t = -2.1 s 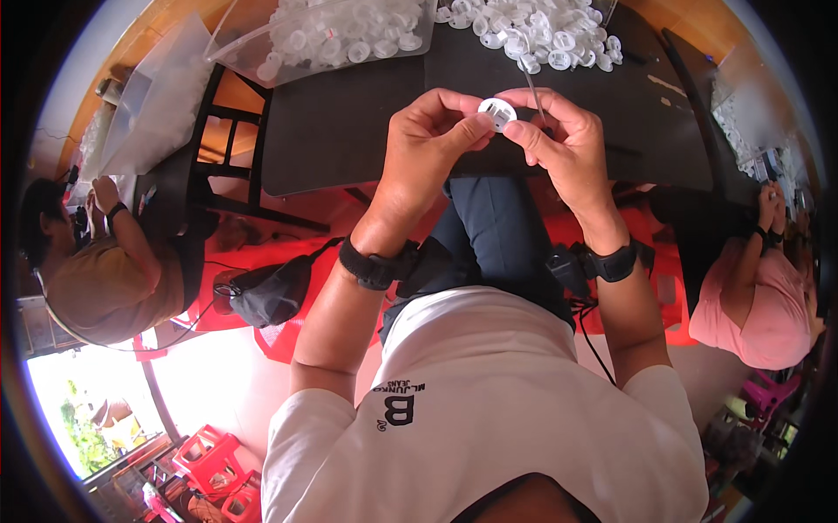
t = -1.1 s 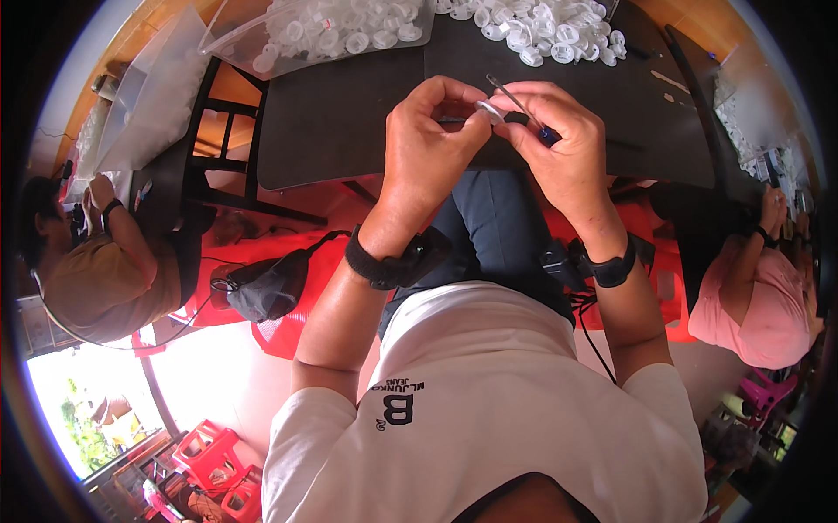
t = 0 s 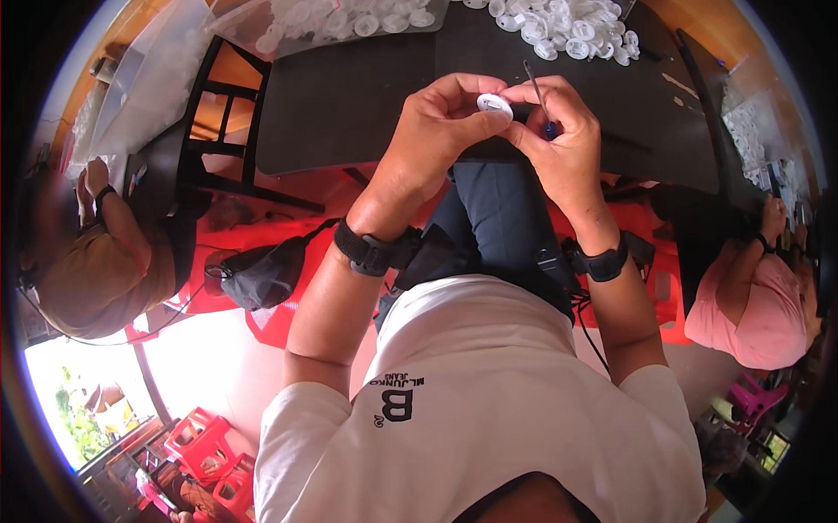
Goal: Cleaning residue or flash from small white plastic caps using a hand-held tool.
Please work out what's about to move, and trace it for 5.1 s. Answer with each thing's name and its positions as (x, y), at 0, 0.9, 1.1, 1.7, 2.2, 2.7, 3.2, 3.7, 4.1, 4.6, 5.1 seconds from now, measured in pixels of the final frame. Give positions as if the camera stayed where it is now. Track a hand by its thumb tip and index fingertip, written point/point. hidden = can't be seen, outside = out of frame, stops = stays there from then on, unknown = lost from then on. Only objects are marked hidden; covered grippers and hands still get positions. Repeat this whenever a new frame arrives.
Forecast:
small metal blade tool with dark blue handle: (543, 110) (534, 115) (534, 116) (532, 115) (540, 116) (544, 105) (516, 102) (508, 111) (506, 111) stops
small white plastic cap: (494, 106) (492, 111) (493, 112) (490, 113) (493, 111) (494, 102) (460, 91) stops
left hand: (501, 114)/(503, 91) (500, 115)/(503, 100) (502, 115)/(504, 101) (495, 116)/(502, 100) (495, 115)/(502, 101) (486, 111)/(490, 90) (466, 104)/(462, 79) (462, 104)/(461, 80) stops
right hand: (500, 124)/(507, 93) (499, 124)/(505, 100) (502, 125)/(507, 101) (496, 127)/(504, 103) (496, 126)/(504, 102) (495, 125)/(497, 100) (525, 115)/(500, 80) (523, 121)/(491, 90) (521, 121)/(488, 94) (517, 119)/(488, 98) (519, 113)/(483, 88)

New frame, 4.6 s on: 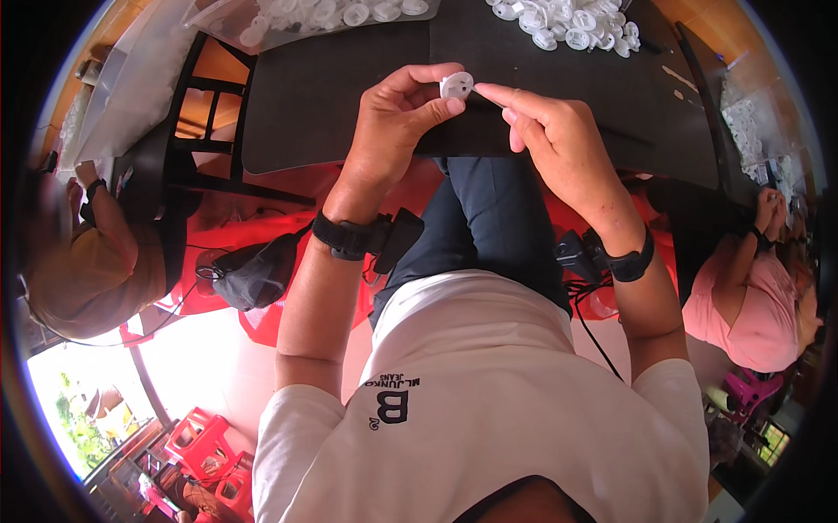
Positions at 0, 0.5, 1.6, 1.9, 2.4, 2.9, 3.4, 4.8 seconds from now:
small metal blade tool with dark blue handle: (503, 105) (499, 102) (469, 91) (506, 93) (515, 78) (518, 97) (489, 94) (489, 91)
right hand: (516, 112)/(486, 90) (519, 106)/(481, 79) (509, 104)/(479, 86) (521, 104)/(494, 79) (485, 85)/(476, 76) (548, 121)/(515, 82) (539, 128)/(496, 88) (543, 124)/(504, 86)

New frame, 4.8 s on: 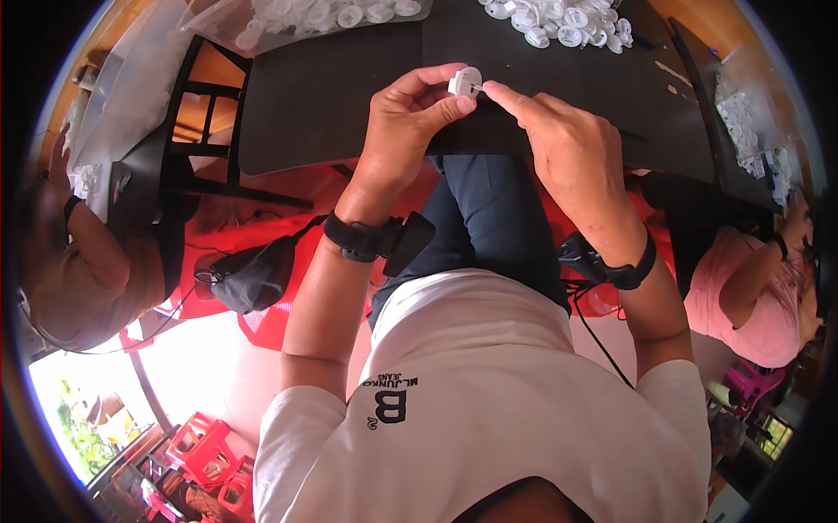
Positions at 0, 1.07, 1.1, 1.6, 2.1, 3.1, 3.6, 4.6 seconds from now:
right hand: (536, 121)/(497, 84) (524, 126)/(494, 96) (525, 127)/(496, 96) (530, 118)/(499, 89) (529, 119)/(499, 92) (547, 113)/(504, 78) (538, 115)/(509, 85) (537, 115)/(513, 86)

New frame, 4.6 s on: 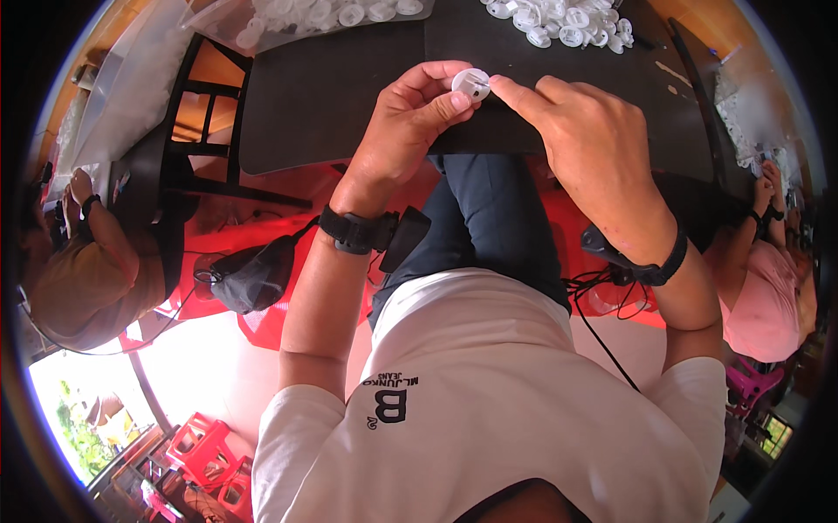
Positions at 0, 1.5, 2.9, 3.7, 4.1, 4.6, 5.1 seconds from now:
small metal blade tool with dark blue handle: (487, 85) (522, 85) hidden hidden hidden hidden hidden
small white plastic cap: hidden hidden hidden hidden (533, 46) (535, 52) (507, 58)
left hand: (461, 94)/(469, 67) (463, 105)/(459, 74) (463, 112)/(461, 81) (530, 47)/(552, 33) (525, 58)/(534, 46) (530, 55)/(536, 44) (504, 57)/(508, 46)
right hand: (539, 114)/(516, 84) (507, 92)/(503, 86) (529, 127)/(490, 101) unknown

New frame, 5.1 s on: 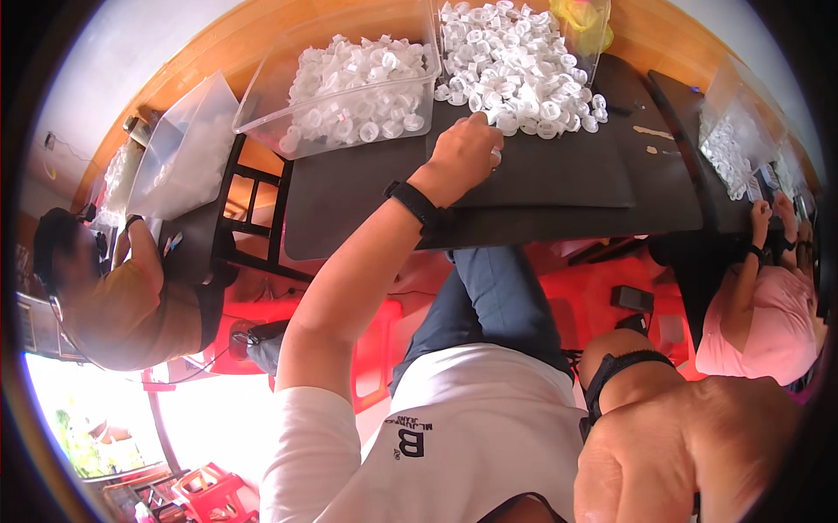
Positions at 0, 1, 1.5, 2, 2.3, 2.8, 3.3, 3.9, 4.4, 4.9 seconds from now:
small metal blade tool with dark blue handle: hidden hidden (576, 171) (535, 181) (534, 186) (516, 190) (507, 201) (505, 207) (506, 205) (498, 200)
small white plastic cap: (495, 158) (488, 159) (486, 185) (490, 199) (484, 207) (470, 193) stops
left hand: (492, 158)/(495, 148) (484, 161)/(490, 150) (470, 183)/(480, 165) (481, 212)/(484, 190) (480, 216)/(482, 197) (466, 202)/(464, 181) (461, 199)/(464, 178) (466, 206)/(461, 178) (468, 206)/(463, 178) (469, 208)/(466, 183)

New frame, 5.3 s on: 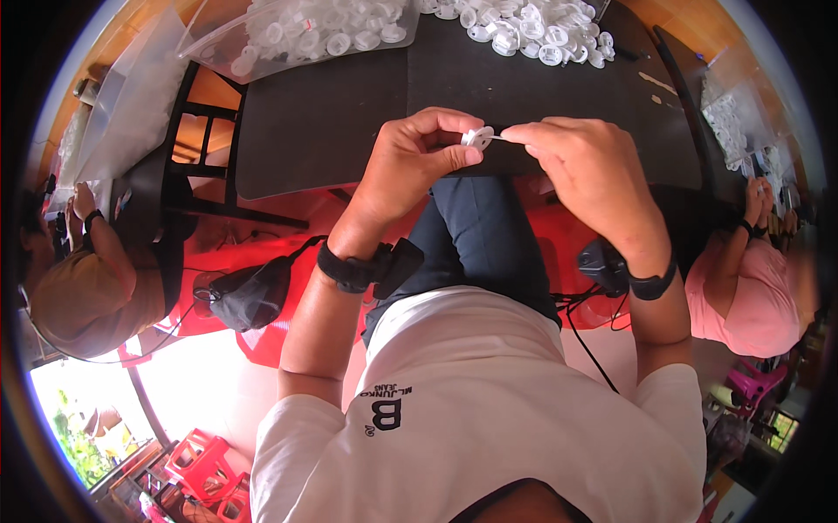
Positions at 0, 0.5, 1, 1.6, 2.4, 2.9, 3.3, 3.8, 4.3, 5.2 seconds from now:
small metal blade tool with dark blue handle: (511, 140) (514, 107) (496, 125) (502, 120) (506, 120) (508, 130) (516, 120) (515, 125) (509, 128) (535, 114)
small white plastic cap: (478, 139) (476, 116) (455, 109) (463, 108) (471, 107) (475, 106) (475, 128) (479, 128) (476, 127) (488, 115)
left hand: (475, 149)/(478, 124) (473, 128)/(478, 101) (451, 124)/(449, 95) (464, 128)/(459, 94) unknown
right hand: (541, 144)/(516, 126) (488, 125)/(485, 124) (510, 143)/(496, 118) (526, 139)/(504, 109) (531, 141)/(512, 113) (527, 145)/(513, 116) (493, 142)/(485, 100) (493, 142)/(496, 114) (493, 142)/(493, 117) (491, 132)/(491, 114)

